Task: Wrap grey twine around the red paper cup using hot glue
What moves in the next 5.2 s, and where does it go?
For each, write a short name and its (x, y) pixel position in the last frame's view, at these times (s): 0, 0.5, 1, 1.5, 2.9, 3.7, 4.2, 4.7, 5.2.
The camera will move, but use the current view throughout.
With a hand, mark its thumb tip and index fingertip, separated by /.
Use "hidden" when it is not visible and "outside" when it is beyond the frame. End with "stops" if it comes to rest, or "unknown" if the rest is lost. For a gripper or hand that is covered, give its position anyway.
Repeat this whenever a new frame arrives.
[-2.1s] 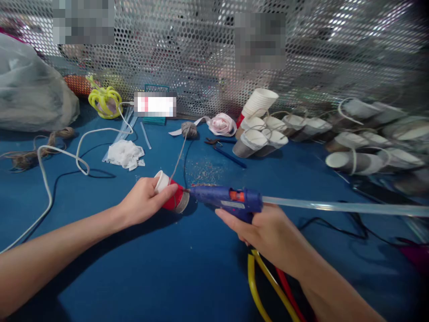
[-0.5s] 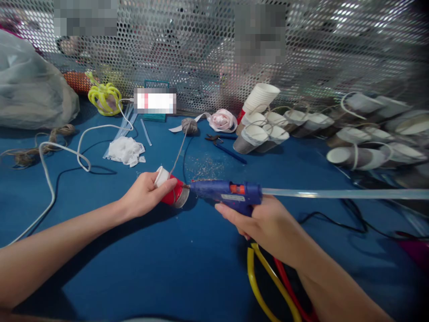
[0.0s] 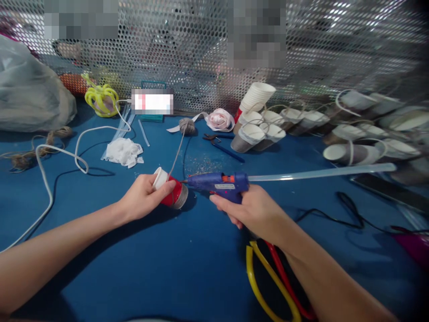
red paper cup: (172, 191) (173, 191) (172, 187) (174, 187) (177, 198) (177, 199) (176, 198) stops
blue hot glue gun: (223, 185) (229, 189) (248, 161) hidden hidden (247, 177) stops
grey twine: (178, 152) (178, 152) (178, 152) (178, 152) (199, 162) (196, 166) (194, 167) (190, 166) (190, 162)
left hand: (174, 184)/(163, 196) (174, 182)/(164, 194) (173, 177)/(164, 193) (174, 182)/(164, 198) (182, 189)/(178, 200) (178, 196)/(169, 212) (176, 193)/(173, 207) (174, 184)/(176, 194) (174, 190)/(176, 200)
right hand: (210, 196)/(225, 211) (215, 200)/(234, 220) (242, 164)/(244, 176) (218, 158)/(212, 168) (196, 154)/(200, 165) (188, 166)/(192, 176) (184, 169)/(192, 181) (182, 170)/(191, 180) (186, 160)/(189, 177)

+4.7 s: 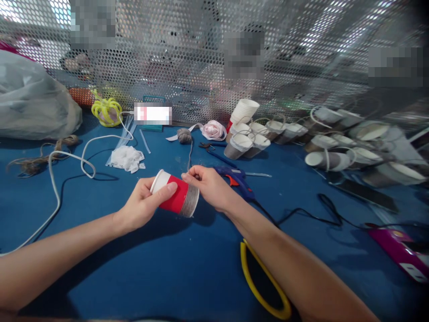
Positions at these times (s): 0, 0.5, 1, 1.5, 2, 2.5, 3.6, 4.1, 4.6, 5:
red paper cup: (176, 195) (177, 194) (178, 186) (177, 197) (174, 195) stops
blue hot glue gun: (235, 179) (235, 179) (235, 179) (235, 179) (235, 179) (234, 168) (221, 199) (221, 200) stops
grey twine: (188, 170) (189, 166) (184, 161) stops
left hand: (176, 184)/(177, 194) (176, 189)/(177, 199) (181, 188)/(182, 191) (183, 190)/(180, 198) (179, 187)/(174, 197) (177, 183)/(172, 196) stops
right hand: (182, 173)/(190, 182) (186, 165)/(188, 180) (188, 202)/(189, 180) (196, 189)/(177, 184) (234, 152)/(231, 163) (238, 181)/(240, 176) (212, 211)/(235, 234) (211, 211)/(236, 234) (211, 214)/(237, 238) (212, 215)/(236, 241)

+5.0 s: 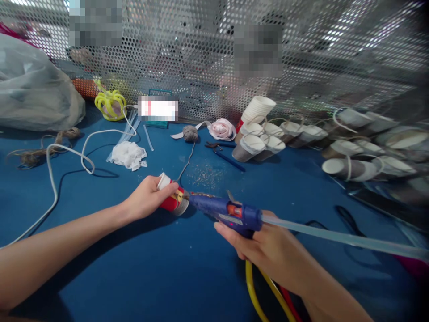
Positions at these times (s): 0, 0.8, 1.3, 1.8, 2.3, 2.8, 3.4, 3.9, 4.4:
blue hot glue gun: (228, 211) (227, 212) (226, 216) (224, 217) (229, 208) (230, 206) (230, 204) (231, 208) (230, 202)
right hand: (217, 224)/(242, 256) (217, 225)/(237, 249) (219, 227)/(229, 246) (216, 233)/(223, 242) (217, 221)/(248, 248) (217, 218)/(246, 246) (216, 214)/(246, 244) (219, 221)/(248, 249) (215, 211)/(239, 239)

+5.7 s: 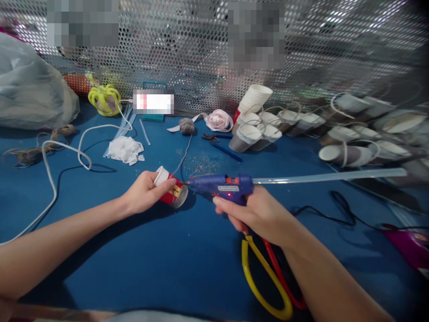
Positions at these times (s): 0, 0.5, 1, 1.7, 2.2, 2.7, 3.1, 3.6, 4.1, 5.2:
red paper cup: (172, 191) (173, 191) (172, 190) (172, 191) (171, 190) (172, 190) (172, 187) (173, 186) (178, 197) (177, 198)
blue hot glue gun: (226, 186) (226, 187) (226, 187) (225, 198) (219, 207) (225, 192) (243, 163) (234, 160) (244, 167) (244, 167)
grey twine: (186, 154) (186, 154) (186, 154) (186, 154) (186, 154) (186, 154) (186, 154) (186, 154) (180, 161) (209, 166)
left hand: (175, 182)/(172, 193) (176, 181)/(173, 194) (176, 182)/(174, 194) (177, 181)/(174, 193) (178, 179)/(179, 191) (176, 180)/(173, 193) (175, 178)/(172, 192) (175, 178)/(172, 192) (182, 191)/(165, 207) (185, 186)/(179, 197)
right hand: (213, 199)/(222, 213) (213, 199)/(222, 213) (215, 200)/(224, 214) (215, 215)/(249, 241) (212, 224)/(232, 243) (213, 205)/(233, 225) (226, 176)/(236, 186) (235, 163)/(240, 173) (172, 162)/(172, 167) (208, 151)/(209, 163)

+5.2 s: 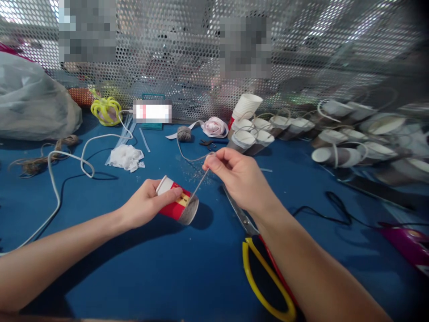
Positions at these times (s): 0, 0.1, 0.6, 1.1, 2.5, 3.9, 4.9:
red paper cup: (178, 202) (178, 203) (180, 204) (179, 206) (170, 176) (171, 191) (173, 195)
blue hot glue gun: (238, 170) (238, 170) (238, 170) (238, 170) (238, 170) (238, 170) (226, 203)
grey twine: (206, 170) (205, 170) (198, 171) (191, 174) (182, 164) stops
left hand: (185, 189)/(179, 201) (185, 192)/(182, 202) (182, 198)/(177, 215) (180, 209)/(172, 223) (173, 169)/(178, 174) (179, 181)/(170, 196) (177, 181)/(172, 197)
right hand: (205, 156)/(207, 168) (204, 157)/(206, 168) (194, 165)/(198, 176) (188, 171)/(193, 183) (184, 180)/(194, 184) (243, 166)/(250, 168) (218, 216)/(234, 231)

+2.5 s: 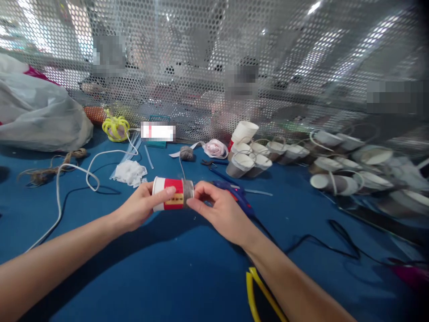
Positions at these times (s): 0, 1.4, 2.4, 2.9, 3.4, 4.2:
red paper cup: (173, 194) (173, 210) (174, 214) stops
blue hot glue gun: (236, 193) (236, 193) (227, 226) (224, 232) (223, 235) (226, 227)
left hand: (177, 188)/(180, 193) (181, 200)/(172, 214) (179, 200)/(172, 216) (179, 200)/(172, 217) (179, 201)/(172, 218) (179, 204)/(173, 221)
right hand: (187, 199)/(196, 204) (243, 188)/(249, 191) (219, 239)/(236, 258) (220, 242)/(228, 251) (221, 243)/(228, 253) (222, 239)/(229, 252)

